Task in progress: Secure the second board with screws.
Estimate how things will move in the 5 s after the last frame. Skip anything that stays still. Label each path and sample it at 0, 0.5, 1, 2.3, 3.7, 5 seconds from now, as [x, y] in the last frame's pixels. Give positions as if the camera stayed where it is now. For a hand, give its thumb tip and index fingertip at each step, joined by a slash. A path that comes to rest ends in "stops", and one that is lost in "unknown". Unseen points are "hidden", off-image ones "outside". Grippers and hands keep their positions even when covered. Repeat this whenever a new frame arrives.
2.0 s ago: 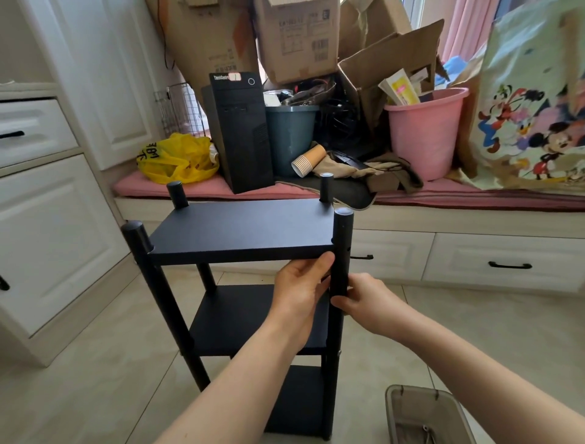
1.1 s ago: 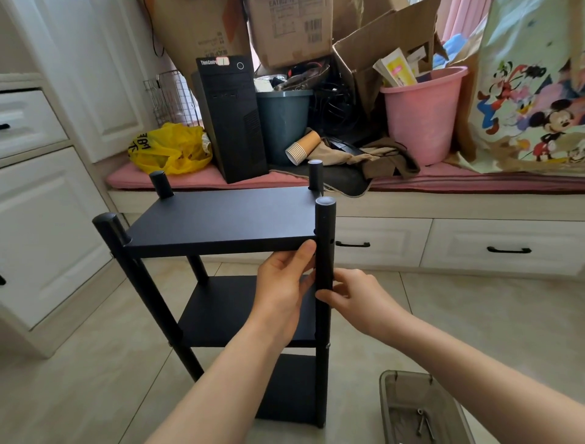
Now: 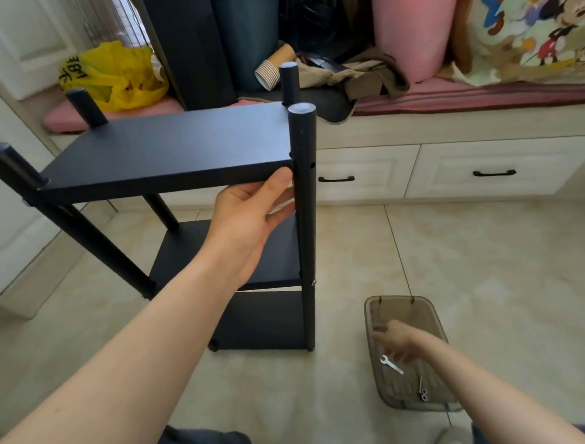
black three-tier shelf rack: [206, 243] [210, 240] [210, 237] [232, 223] [194, 248] [196, 246]
translucent gray plastic bin: [411, 353] [374, 357] [358, 360] stops
small silver screw: hidden hidden hidden hidden [327, 259] [318, 170]
left hand: [288, 177]/[297, 168] [291, 175]/[304, 173] [293, 179]/[301, 170] [292, 185]/[305, 179] [293, 180]/[296, 173] [287, 177]/[295, 168]
right hand: [373, 334]/[387, 346] [331, 379]/[345, 352] [349, 354]/[355, 362] [336, 346]/[334, 343] [340, 257]/[333, 262] [320, 184]/[322, 173]

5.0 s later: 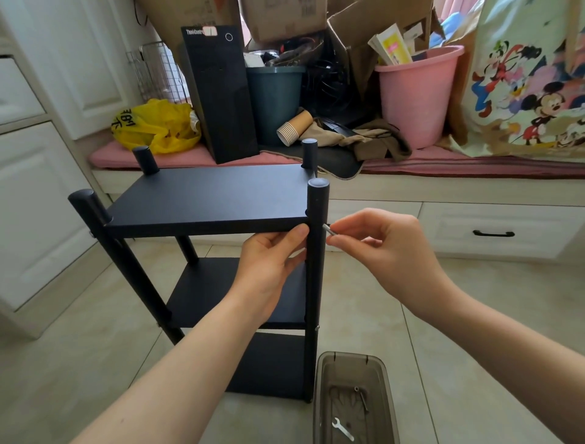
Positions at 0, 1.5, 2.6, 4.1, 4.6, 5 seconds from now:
left hand: [302, 230]/[309, 223] [301, 229]/[306, 219] [298, 226]/[304, 217] [319, 214]/[302, 195] stops
right hand: [329, 240]/[332, 232] [320, 227]/[332, 229] [320, 220]/[322, 201] [320, 191]/[297, 209] [316, 202]/[299, 204] [337, 228]/[324, 228]

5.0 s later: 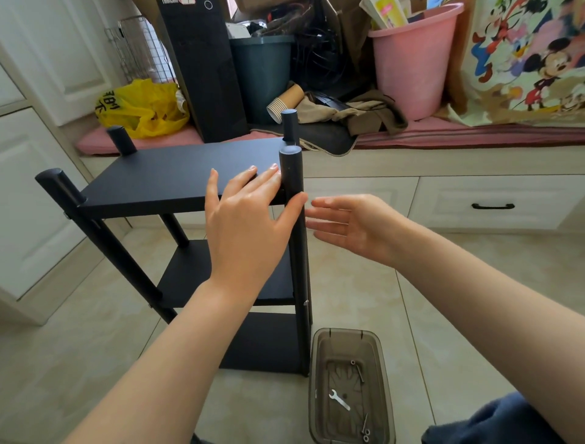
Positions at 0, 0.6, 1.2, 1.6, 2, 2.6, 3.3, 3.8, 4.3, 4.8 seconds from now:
black three-tier shelf rack: [206, 264] [212, 262] [257, 245] [257, 246] [255, 248] [254, 256] [251, 261] [243, 263] [207, 242] [161, 263]
translucent gray plastic bin: [350, 389] [350, 389] [350, 389] [350, 389] [350, 389] [389, 367] [378, 341] stops
left hand: [301, 190]/[281, 171] [303, 194]/[283, 174] [302, 193]/[286, 177] [300, 194]/[287, 178] [300, 195]/[286, 174] [300, 195]/[283, 176] [309, 191]/[295, 177] [309, 190]/[310, 181] [212, 122]/[205, 116] [67, 192]/[73, 191]
right hand: [322, 203]/[309, 204] [337, 331]/[342, 337] [349, 371]/[346, 364] [349, 370]/[344, 362] [346, 371]/[342, 362] [391, 341]/[385, 338] [339, 253]/[332, 267] [306, 238]/[297, 257] [272, 177]/[263, 195] [174, 188]/[174, 200]

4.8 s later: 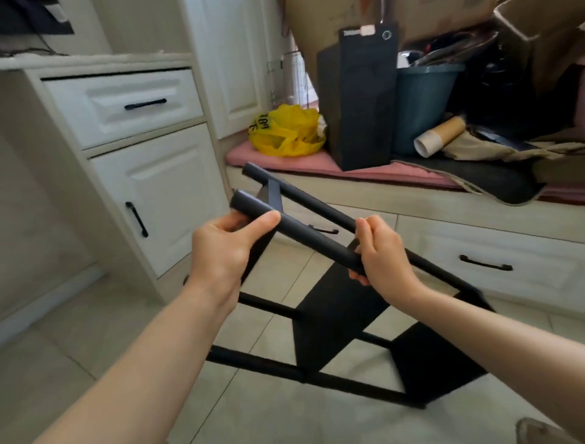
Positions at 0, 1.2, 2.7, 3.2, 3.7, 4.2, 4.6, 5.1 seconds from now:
black three-tier shelf rack: [338, 307] [362, 345] [360, 336] [359, 338] [355, 337] stops
small silver screw: hidden [273, 371] [271, 396] [271, 398] stops
left hand: [279, 212]/[275, 210] [278, 376]/[267, 362] [282, 391]/[282, 354] [281, 388]/[282, 362] stops
right hand: [356, 221]/[352, 233] [325, 332]/[333, 341] [284, 374]/[284, 378] [273, 386]/[269, 387] [272, 387]/[269, 389] [271, 388]/[273, 393] stops

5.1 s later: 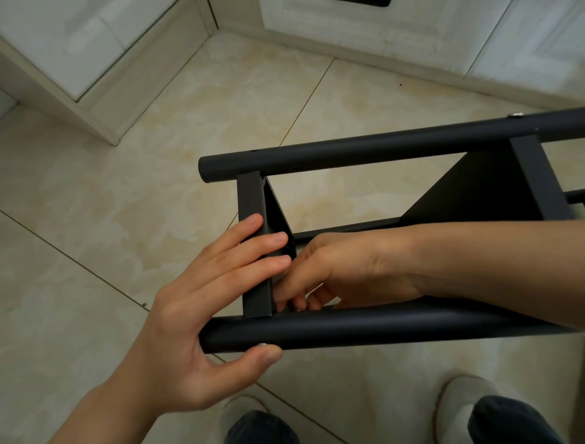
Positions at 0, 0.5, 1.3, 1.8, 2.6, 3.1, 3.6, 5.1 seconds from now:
right hand: [266, 303]/[279, 316] [269, 306]/[288, 312] [267, 302]/[292, 308] [265, 302]/[292, 313] [267, 301]/[287, 310] [264, 303]/[294, 317] [267, 302]/[272, 314] [265, 295]/[269, 318]

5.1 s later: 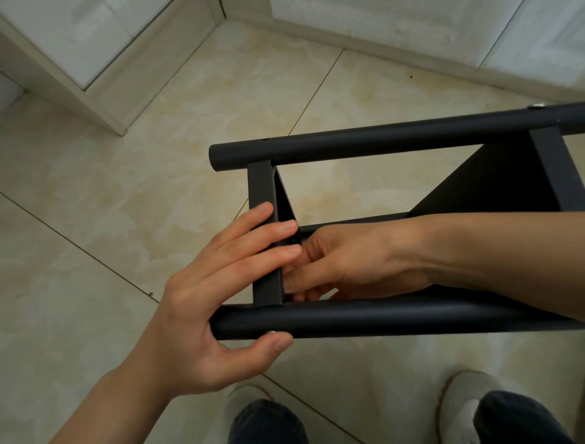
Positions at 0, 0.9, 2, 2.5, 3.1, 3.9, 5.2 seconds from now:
black three-tier shelf rack: [498, 203] [516, 206] [534, 223] [541, 225] [536, 225] [542, 226] [572, 244]
small silver screw: [271, 331] [276, 318] hidden hidden hidden hidden hidden
left hand: [301, 307]/[294, 242] [298, 314]/[292, 224] [294, 321]/[297, 225] [298, 334]/[301, 226] [292, 330]/[300, 230] [304, 342]/[298, 229] [295, 337]/[272, 278]
right hand: [274, 285]/[278, 308] [286, 286]/[285, 293] [285, 278]/[286, 289] [285, 279]/[291, 287] [286, 277]/[277, 292] [284, 281]/[295, 295] [377, 298]/[376, 303]

